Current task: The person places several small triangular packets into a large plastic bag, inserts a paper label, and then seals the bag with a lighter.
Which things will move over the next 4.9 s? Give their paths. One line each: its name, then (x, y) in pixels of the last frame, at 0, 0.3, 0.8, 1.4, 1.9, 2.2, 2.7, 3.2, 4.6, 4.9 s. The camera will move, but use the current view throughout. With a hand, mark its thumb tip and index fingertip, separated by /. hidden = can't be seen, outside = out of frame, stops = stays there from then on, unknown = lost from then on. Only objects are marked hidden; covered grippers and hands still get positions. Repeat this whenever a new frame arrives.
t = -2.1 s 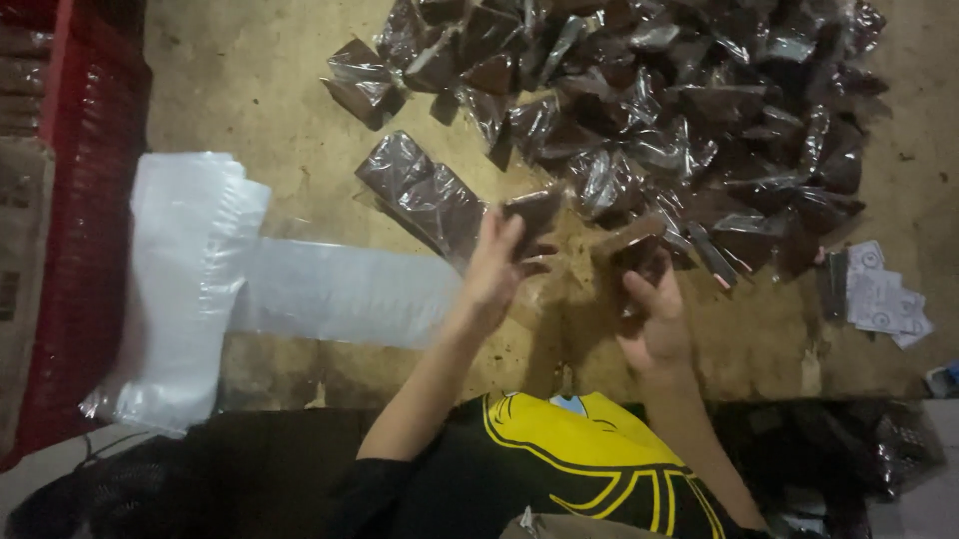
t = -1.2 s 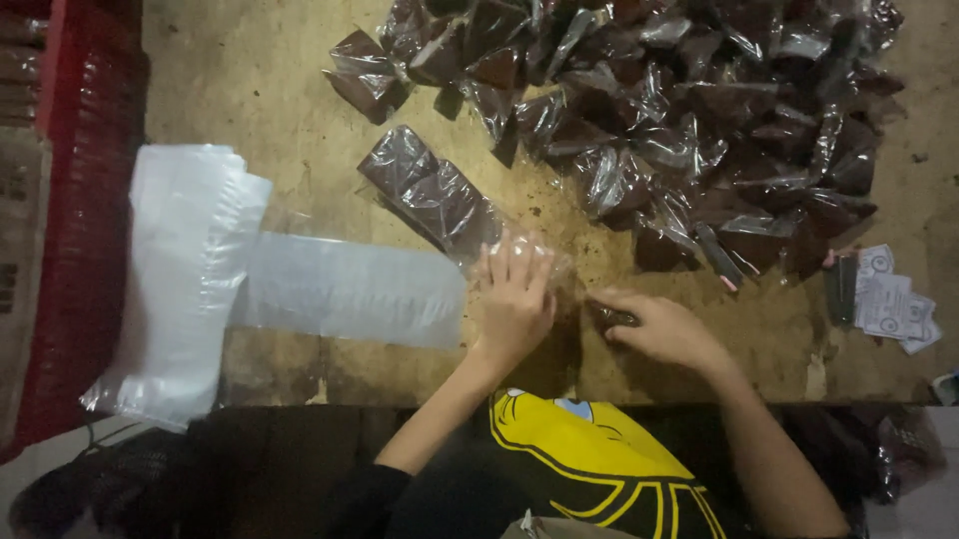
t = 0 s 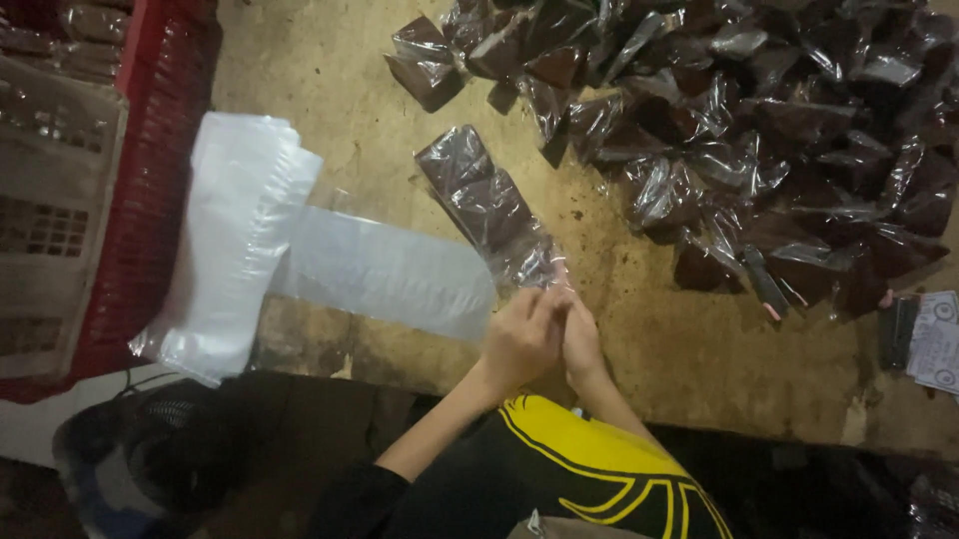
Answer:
long clear plastic bag of brown packets: (496, 214) (494, 231) (496, 214) (506, 218) (519, 224) (515, 229) stops
white paper label: hidden hidden hidden outside (750, 355) (584, 295) (557, 280) (548, 275) (546, 263) (541, 273)
left hand: (561, 310)/(562, 290) (586, 328)/(592, 315) (552, 243)/(549, 221) (576, 238)/(562, 194) (613, 343)/(617, 319) (611, 327)/(610, 320) (520, 233)/(533, 209) (520, 243)/(520, 200) (509, 241)/(510, 196) (509, 241)/(509, 196)
right hand: (560, 290)/(550, 270) (554, 272)/(540, 262) (538, 274)/(541, 256) (922, 362)/(952, 376) (838, 370)/(845, 383) (607, 307)/(595, 319) (563, 287)/(570, 275) (555, 285)/(562, 278) (549, 277)/(547, 304) (541, 277)/(550, 298)

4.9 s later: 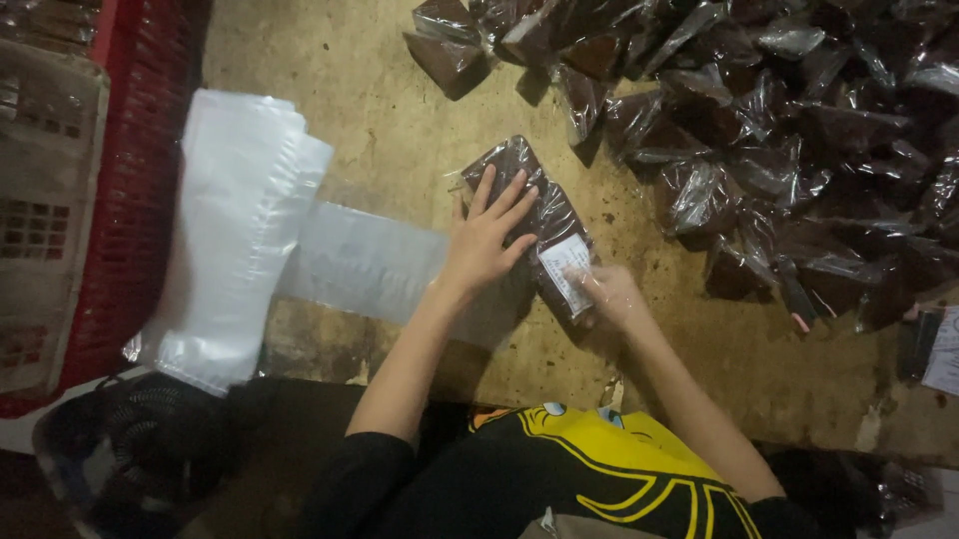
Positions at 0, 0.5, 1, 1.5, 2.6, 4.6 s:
long clear plastic bag of brown packets: (544, 232) (544, 231) (546, 231) (546, 229) (655, 320) (665, 287)
white paper label: (568, 273) (568, 265) (562, 240) (555, 218) hidden hidden
left hand: (535, 238)/(538, 191) (548, 245)/(539, 189) (543, 234)/(541, 194) (559, 241)/(530, 177) (685, 350)/(666, 297) (653, 299)/(619, 315)
right hand: (568, 277)/(575, 298) (564, 289)/(575, 301) (557, 271)/(567, 284) (687, 313)/(652, 273) (667, 374)/(697, 339) (916, 350)/outside

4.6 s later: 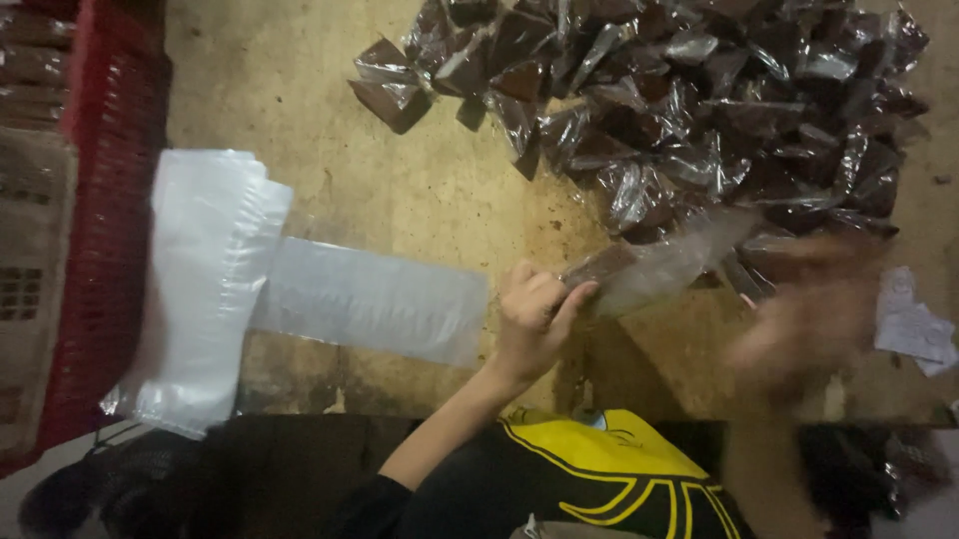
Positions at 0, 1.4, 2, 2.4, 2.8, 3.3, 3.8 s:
long clear plastic bag of brown packets: (607, 277) (580, 315) (578, 322) (590, 309) (619, 327) (635, 340) (596, 326)
dark lighter with pink tip: (740, 280) (740, 280) (740, 280) (730, 259) (738, 288) (701, 348) (680, 315)
left hand: (597, 289)/(570, 309) (553, 343)/(552, 340) (567, 372)/(555, 339) (601, 331)/(585, 331) (620, 332)/(600, 332) (632, 351)/(630, 337) (612, 345)/(603, 336)
right hand: (835, 305)/(867, 278) (560, 350)/(572, 334) (581, 344)/(576, 341) (729, 270)/(746, 255) (733, 289)/(750, 288) (671, 326)/(666, 329) (658, 292)/(644, 320)

